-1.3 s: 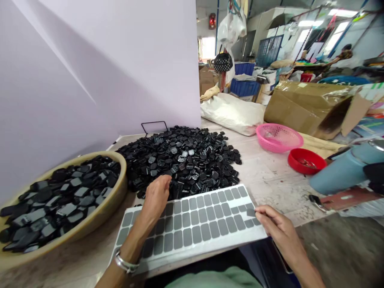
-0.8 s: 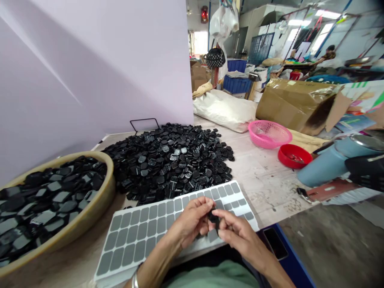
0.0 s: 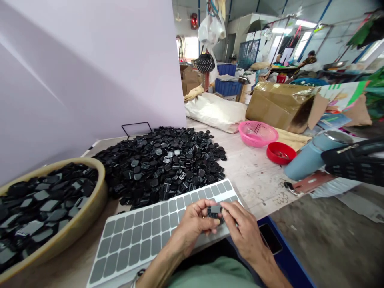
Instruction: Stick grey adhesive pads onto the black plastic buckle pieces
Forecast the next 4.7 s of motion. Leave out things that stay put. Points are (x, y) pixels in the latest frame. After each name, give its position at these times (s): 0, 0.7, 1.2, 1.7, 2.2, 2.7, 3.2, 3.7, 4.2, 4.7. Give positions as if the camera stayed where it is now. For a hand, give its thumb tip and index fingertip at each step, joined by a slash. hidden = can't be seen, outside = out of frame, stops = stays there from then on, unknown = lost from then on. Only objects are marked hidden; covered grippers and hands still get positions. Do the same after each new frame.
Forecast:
black plastic buckle piece: hidden hidden hidden hidden hidden hidden hidden hidden (204, 179) (212, 198)
grey adhesive pad: hidden hidden hidden hidden hidden hidden (236, 182) (247, 192) hidden hidden
left hand: (222, 223)/(217, 206) (225, 223)/(219, 208) (210, 199)/(210, 200) (222, 200)/(231, 193) (222, 200)/(230, 194) (224, 200)/(228, 194) (210, 186)/(217, 184) (202, 173)/(201, 172) (203, 173)/(202, 187) (213, 201)/(215, 200)
right hand: (226, 213)/(218, 206) (226, 217)/(218, 217) (239, 210)/(232, 209) (235, 181)/(233, 183) (235, 182)/(231, 183) (232, 180)/(232, 185) (243, 181)/(244, 188) (254, 193)/(252, 198) (228, 203)/(222, 188) (220, 222)/(210, 201)

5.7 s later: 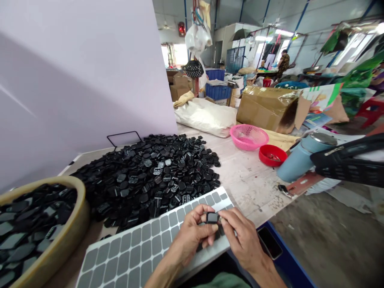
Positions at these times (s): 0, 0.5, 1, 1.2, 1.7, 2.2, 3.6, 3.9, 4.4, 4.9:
black plastic buckle piece: hidden hidden hidden hidden hidden hidden (156, 186) (197, 223) (201, 225) (203, 226)
grey adhesive pad: hidden hidden hidden hidden hidden (212, 196) (219, 211) (204, 241) (208, 221) (204, 224)
left hand: (219, 225)/(214, 213) (219, 225)/(215, 213) (211, 212)/(212, 218) (205, 206)/(208, 209) (215, 216)/(223, 217) (214, 223)/(223, 221) (162, 191)/(163, 186) (200, 216)/(200, 212) (209, 233)/(207, 217) (209, 234)/(208, 217)
right hand: (226, 222)/(217, 217) (225, 222)/(215, 215) (225, 221)/(217, 219) (235, 201)/(230, 201) (224, 192)/(223, 195) (215, 191)/(219, 197) (226, 212)/(220, 207) (213, 237)/(202, 223) (220, 224)/(212, 221) (218, 226)/(209, 224)

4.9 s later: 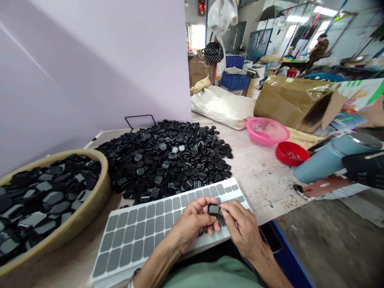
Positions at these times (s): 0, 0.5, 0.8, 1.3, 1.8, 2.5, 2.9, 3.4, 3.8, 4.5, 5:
grey adhesive pad: hidden hidden hidden hidden hidden hidden (241, 198) (239, 199) (238, 199) (234, 200) (232, 204)
left hand: (219, 218)/(219, 203) (220, 218)/(219, 203) (219, 219)/(220, 204) (217, 205)/(218, 206) (231, 226)/(239, 233) (225, 232)/(235, 243) (204, 205)/(209, 207) (187, 174)/(185, 175) (185, 173)/(185, 174) (179, 176)/(185, 177) (180, 169)/(182, 174)
right hand: (228, 213)/(219, 210) (229, 212)/(222, 209) (227, 214)/(219, 210) (229, 213)/(222, 213) (244, 202)/(242, 206) (239, 209)/(238, 213) (247, 197)/(246, 202) (246, 199)/(243, 201) (246, 199)/(242, 201) (241, 200)/(237, 200) (239, 205)/(233, 203)

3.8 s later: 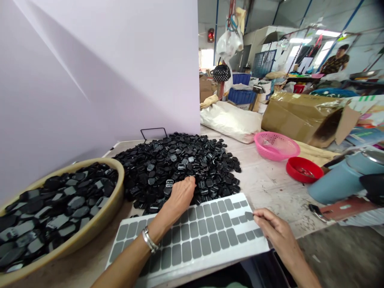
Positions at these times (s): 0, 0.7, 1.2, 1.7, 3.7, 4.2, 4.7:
black plastic buckle piece: hidden hidden hidden (210, 204) hidden hidden (229, 216)
grey adhesive pad: (249, 216) (245, 217) (243, 221) hidden hidden hidden hidden
left hand: (194, 185)/(194, 186) (189, 188)/(194, 189) (190, 181)/(192, 185) (218, 224)/(220, 222) unknown
right hand: (257, 216)/(253, 218) (252, 216)/(248, 217) (250, 222)/(244, 219) unknown

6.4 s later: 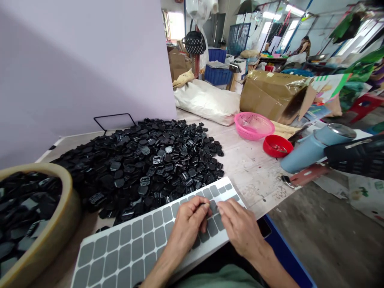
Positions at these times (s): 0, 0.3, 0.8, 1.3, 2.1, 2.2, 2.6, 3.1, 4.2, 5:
black plastic buckle piece: hidden hidden hidden hidden (148, 185) (170, 194) (193, 212) (200, 211) (206, 214) (206, 218)
grey adhesive pad: hidden hidden hidden (234, 177) hidden hidden hidden hidden (206, 212) hidden
left hand: (208, 202)/(209, 206) (212, 202)/(218, 206) (216, 213)/(223, 217) (113, 199)/(124, 185) (153, 188)/(153, 187) (174, 197)/(171, 194) (199, 212)/(201, 204) (206, 220)/(206, 203) (214, 222)/(210, 207) (212, 215)/(211, 217)
right hand: (226, 210)/(218, 207) (233, 188)/(229, 189) (222, 187)/(221, 191) (238, 178)/(237, 179) unknown

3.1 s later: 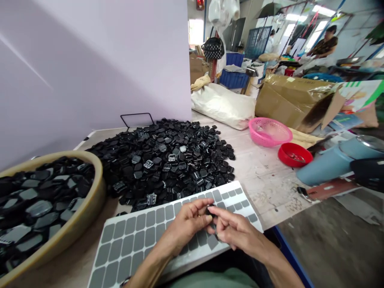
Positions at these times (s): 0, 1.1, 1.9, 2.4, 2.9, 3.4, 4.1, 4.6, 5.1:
black plastic buckle piece: (210, 210) (215, 213) (215, 216) hidden hidden hidden hidden hidden hidden
black plastic buckle piece: hidden hidden hidden hidden hidden hidden (195, 213) (204, 215) (203, 220)
grey adhesive pad: hidden hidden hidden hidden hidden (231, 198) (204, 239) (210, 245) (210, 244)
left hand: (216, 218)/(216, 202) (224, 221)/(220, 207) (222, 215)/(220, 216) (223, 226)/(230, 231) (220, 233)/(226, 237) (156, 203)/(157, 199) (195, 213)/(190, 212) (206, 220)/(210, 211) (212, 231)/(209, 215)
right hand: (219, 234)/(207, 208) (229, 217)/(220, 212) (230, 222)/(222, 224) (234, 203)/(232, 207) (229, 203)/(230, 208) (237, 199)/(235, 201) (214, 230)/(202, 215) (220, 238)/(204, 216) (219, 235)/(206, 217)

